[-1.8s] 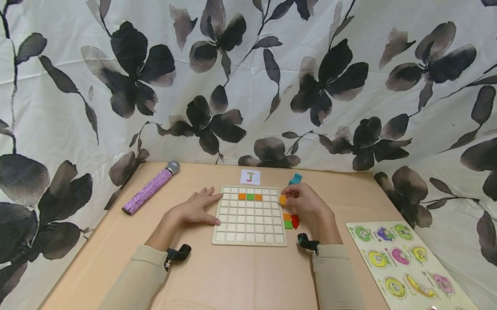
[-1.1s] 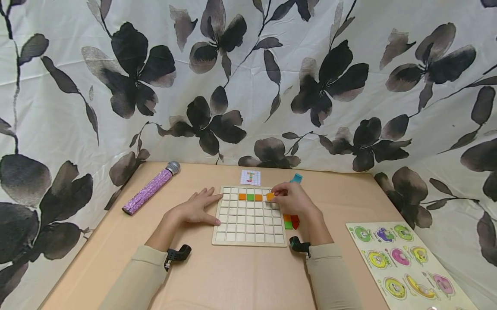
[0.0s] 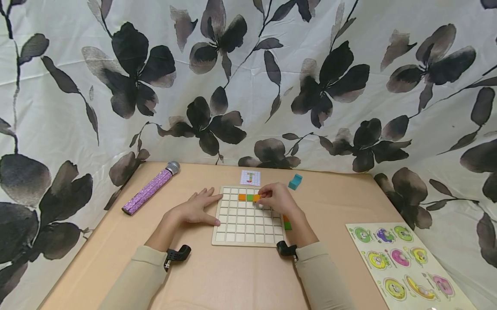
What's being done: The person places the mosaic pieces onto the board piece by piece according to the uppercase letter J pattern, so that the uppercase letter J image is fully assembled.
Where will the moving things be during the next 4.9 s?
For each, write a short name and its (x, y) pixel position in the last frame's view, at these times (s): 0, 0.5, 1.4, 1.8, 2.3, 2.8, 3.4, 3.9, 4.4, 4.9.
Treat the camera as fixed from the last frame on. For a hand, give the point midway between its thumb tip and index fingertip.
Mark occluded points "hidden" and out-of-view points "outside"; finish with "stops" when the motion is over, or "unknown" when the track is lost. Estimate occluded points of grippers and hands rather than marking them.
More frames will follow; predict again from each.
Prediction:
right hand: (257, 200) (251, 202) (250, 206) (250, 206) (249, 207) (250, 207) (256, 200) (266, 197) (274, 204) (286, 218)

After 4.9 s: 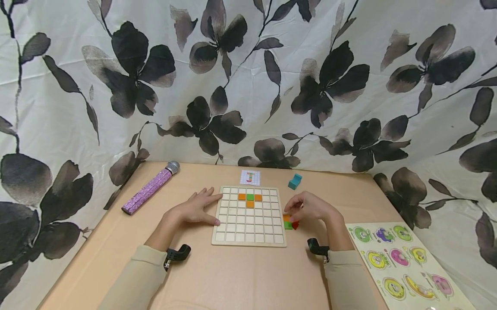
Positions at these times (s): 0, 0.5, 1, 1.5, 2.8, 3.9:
right hand: (286, 217) (289, 226) (288, 227) (288, 228) (289, 229) (285, 221)

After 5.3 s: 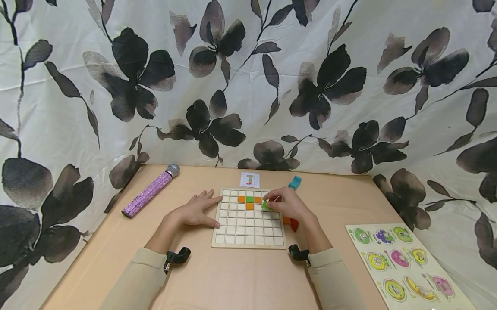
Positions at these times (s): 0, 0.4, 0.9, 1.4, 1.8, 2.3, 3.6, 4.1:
green square mosaic tile: (266, 207) (258, 207) (255, 207) (252, 207) (250, 211) stops
right hand: (263, 203) (257, 205) (253, 207) (250, 209) (249, 212) (249, 215) (248, 216) (252, 206)

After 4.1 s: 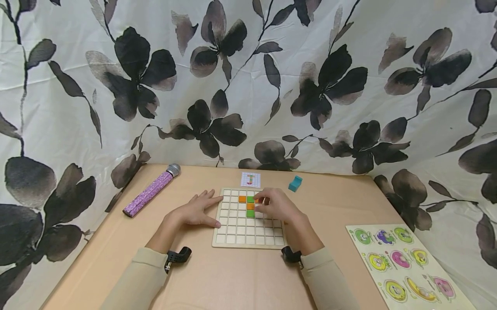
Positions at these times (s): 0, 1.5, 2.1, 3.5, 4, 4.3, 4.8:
right hand: (252, 206) (277, 204) (281, 214) stops

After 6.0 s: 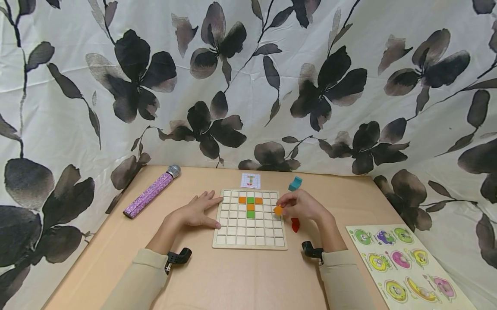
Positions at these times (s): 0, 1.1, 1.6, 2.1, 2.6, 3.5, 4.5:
orange square mosaic tile: (278, 211) (262, 210) (258, 212) (255, 216) (252, 221) stops
right hand: (278, 211) (262, 211) (258, 214) (254, 219) (252, 223) (250, 225) (252, 219)

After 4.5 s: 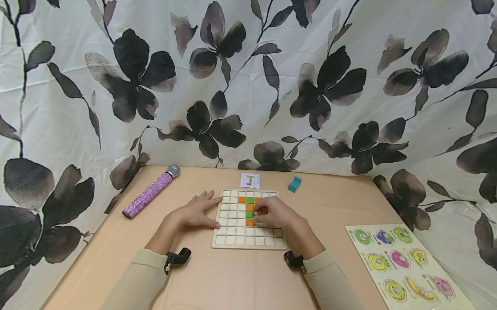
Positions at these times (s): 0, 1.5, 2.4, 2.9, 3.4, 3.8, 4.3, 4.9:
red mosaic piece: (294, 221) (294, 221) (294, 221) (294, 220) (293, 218) (292, 217) (290, 216) (289, 211)
right hand: (252, 219) (283, 201) (296, 220) (296, 222) (294, 220) (292, 219) (290, 217) (290, 212)

